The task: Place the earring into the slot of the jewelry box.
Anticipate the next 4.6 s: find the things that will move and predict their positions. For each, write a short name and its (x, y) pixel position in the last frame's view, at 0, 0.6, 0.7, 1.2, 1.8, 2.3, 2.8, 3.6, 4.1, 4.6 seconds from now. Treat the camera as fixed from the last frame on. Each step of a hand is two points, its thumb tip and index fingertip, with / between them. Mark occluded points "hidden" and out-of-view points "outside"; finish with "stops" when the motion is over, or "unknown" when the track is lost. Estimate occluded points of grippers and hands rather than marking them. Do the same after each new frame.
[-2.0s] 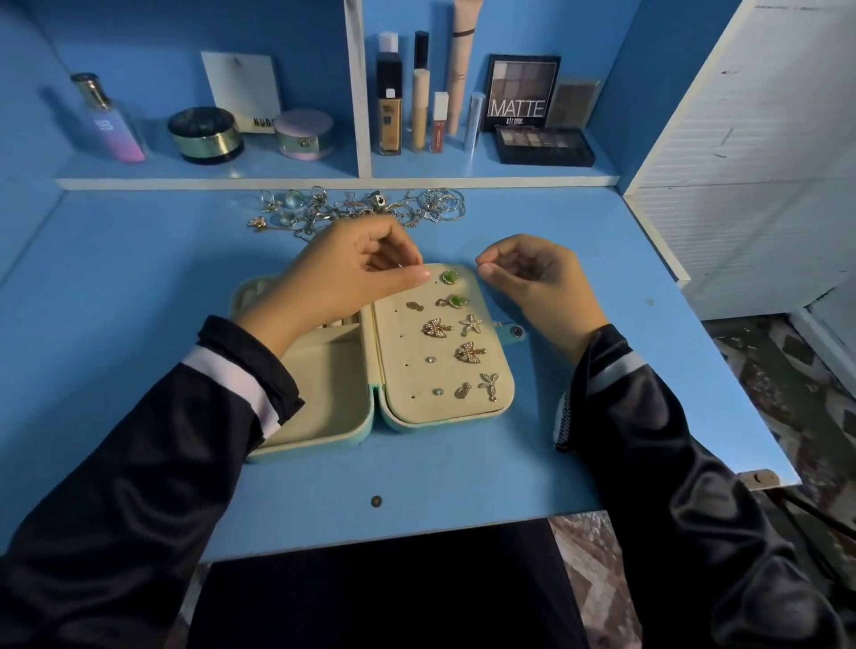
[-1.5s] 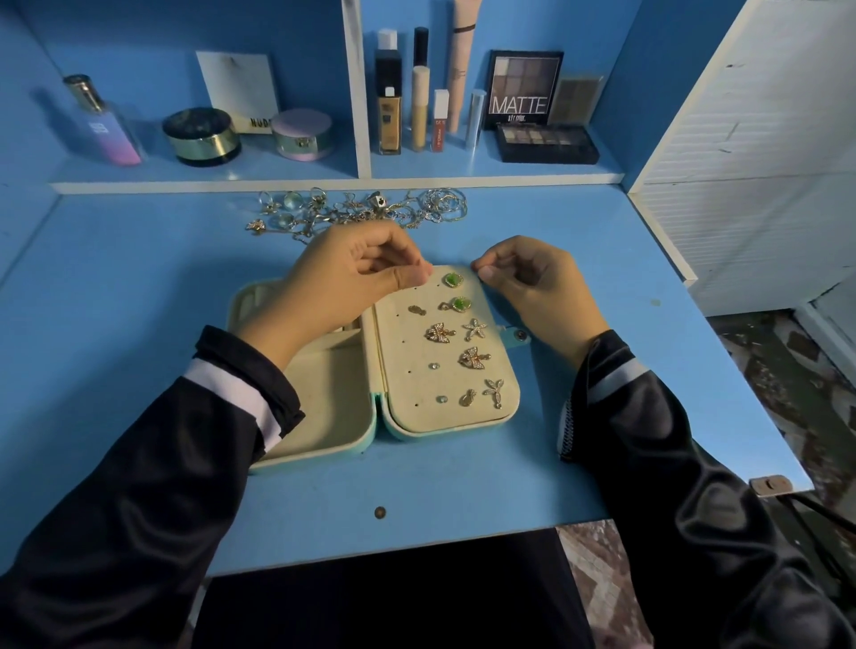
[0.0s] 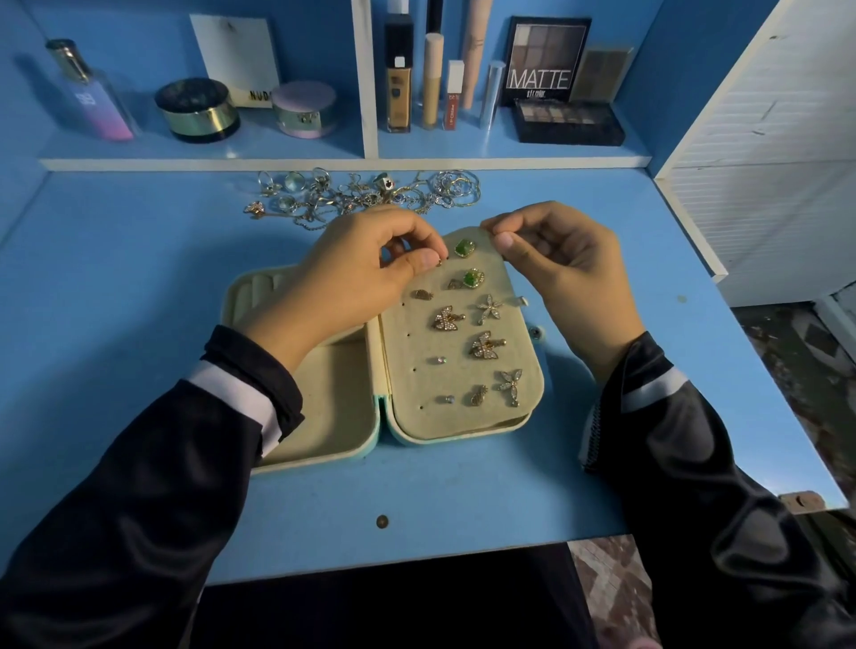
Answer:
left hand: (433, 258)/(447, 256) (440, 247)/(443, 237) (441, 247)/(448, 230) (432, 242)/(451, 197) (389, 228)/(391, 174) (365, 227)/(361, 176) (364, 226)/(358, 175) (366, 227)/(357, 175) (365, 223)/(358, 171) (364, 230)/(355, 176)
right hand: (499, 238)/(498, 235) (498, 237)/(496, 232) (498, 235)/(497, 230) (509, 223)/(509, 219) (451, 230)/(453, 216) (406, 203)/(404, 192) (404, 226)/(395, 213) (397, 229)/(386, 221) stops

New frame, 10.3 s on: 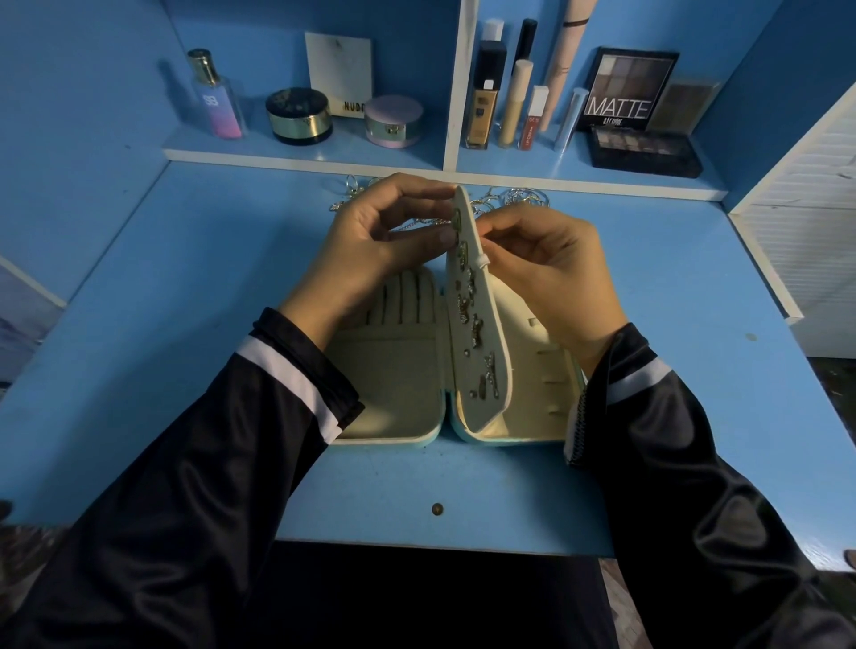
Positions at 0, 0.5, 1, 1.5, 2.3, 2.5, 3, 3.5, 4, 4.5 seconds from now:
left hand: (453, 233)/(448, 190) (452, 231)/(451, 188) (456, 235)/(463, 197) (497, 266)/(517, 218) (503, 286)/(522, 259) (498, 287)/(517, 259) (433, 299)/(448, 264) (422, 296)/(421, 266) (416, 345)/(402, 277) (431, 304)/(425, 251)
right hand: (470, 245)/(464, 226) (475, 243)/(470, 219) (496, 223)/(488, 177) (579, 274)/(557, 233) (564, 319)/(556, 283) (563, 321)/(553, 288) (533, 439)/(576, 336) (551, 406)/(578, 331) (564, 357)/(584, 308) (527, 371)/(580, 304)

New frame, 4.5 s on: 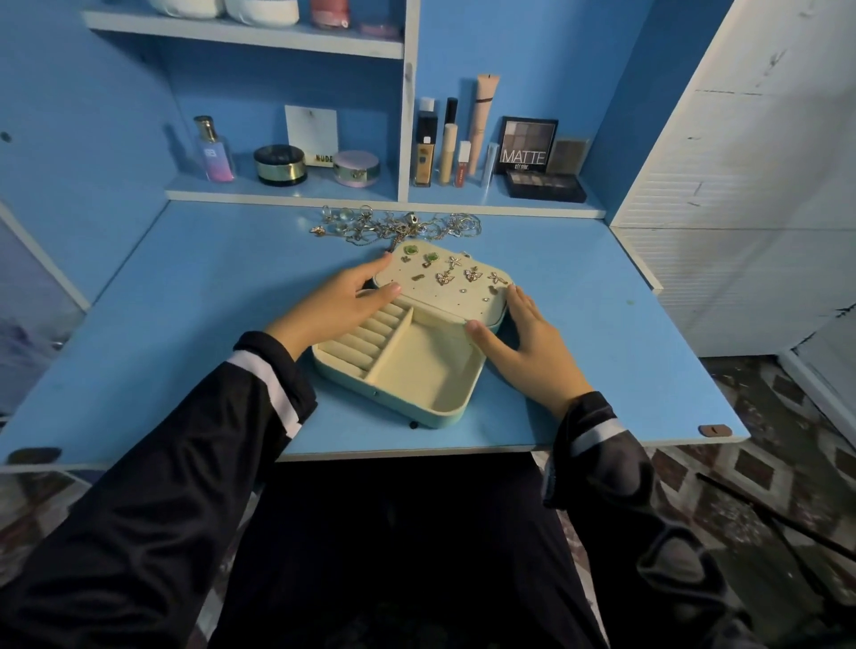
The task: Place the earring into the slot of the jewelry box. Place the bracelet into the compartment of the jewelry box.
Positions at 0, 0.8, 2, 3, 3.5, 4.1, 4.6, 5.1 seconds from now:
gold hoop bracelet: hidden hidden hidden (428, 227) (424, 229) (426, 234) (424, 220) (411, 218)
left hand: (397, 286)/(389, 253) (374, 293)/(343, 259) (369, 225)/(368, 222) (418, 217)/(423, 213) (421, 215)/(426, 213) (421, 220)/(422, 221) (421, 205)/(420, 207) (403, 202)/(405, 201)
right hand: (470, 322)/(505, 280) (457, 307)/(466, 261) (438, 233)/(437, 227) (483, 216)/(478, 212) (486, 219)/(479, 215) (478, 228)/(476, 223) (481, 225)/(480, 223) (486, 219)/(485, 220)

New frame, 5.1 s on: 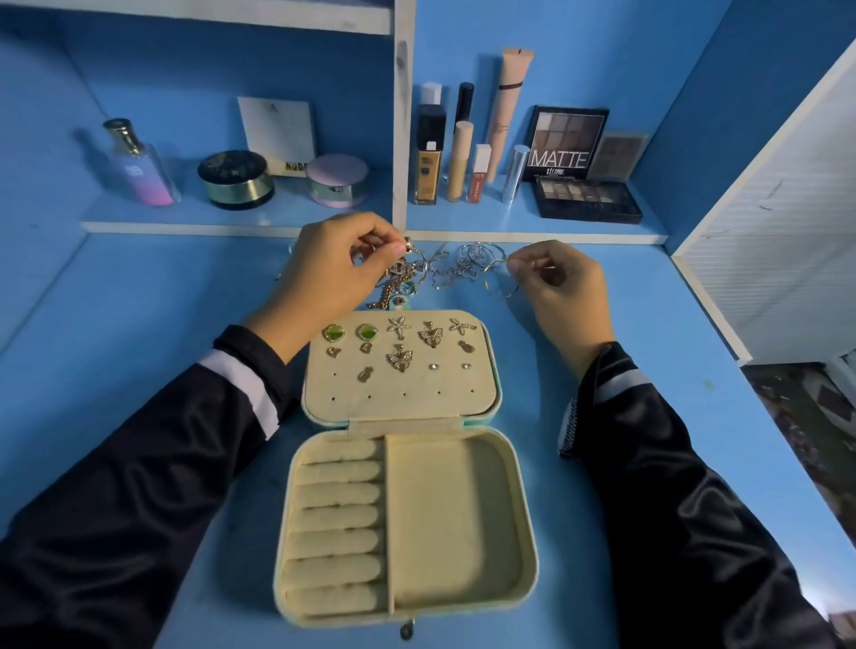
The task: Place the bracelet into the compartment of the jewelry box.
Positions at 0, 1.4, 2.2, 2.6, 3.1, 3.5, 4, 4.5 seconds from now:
gold hoop bracelet: (408, 269) (417, 474) stops
gold hoop bracelet: (502, 278) (495, 400) (469, 471) stops
left hand: (397, 246)/(400, 244) (436, 447)/(437, 443) (391, 387)/(395, 350) (384, 386)/(393, 347) (381, 385)/(394, 350) (384, 300)/(395, 282) (444, 248)/(449, 243) (471, 242)/(471, 242)
right hand: (512, 263)/(510, 265) (517, 385)/(514, 386) (475, 443)/(465, 442) (484, 442)/(465, 447) (481, 442)/(465, 443) (527, 311)/(521, 301) (506, 250)/(501, 245) (510, 247)/(501, 242)

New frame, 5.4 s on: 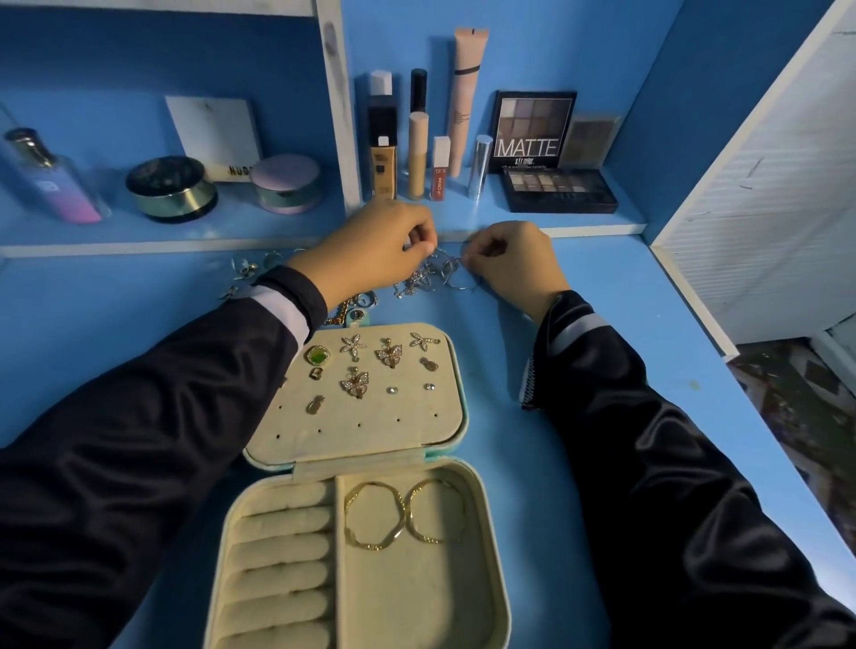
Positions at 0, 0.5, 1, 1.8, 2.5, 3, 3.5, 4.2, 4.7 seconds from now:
silver hoop bracelet: (435, 268) (425, 280) (416, 394) (383, 574) stops
silver hoop bracelet: (459, 272) (478, 266) (482, 327) (458, 468) (445, 541) (450, 563) (449, 556) stops
left hand: (427, 241)/(429, 244) (416, 255)/(419, 258) (409, 357)/(413, 354) (392, 525)/(401, 533) (392, 527)/(401, 520) (334, 422)/(344, 380) (329, 408)/(344, 379) (339, 269)/(352, 261) (366, 292)/(373, 283)
right hand: (468, 255)/(469, 258) (495, 247)/(494, 253) (501, 299)/(505, 308) (463, 428)/(467, 437) (438, 497)/(436, 507) (434, 527)/(424, 526) (435, 507)/(425, 495) (443, 282)/(439, 275) (439, 280)/(429, 272)

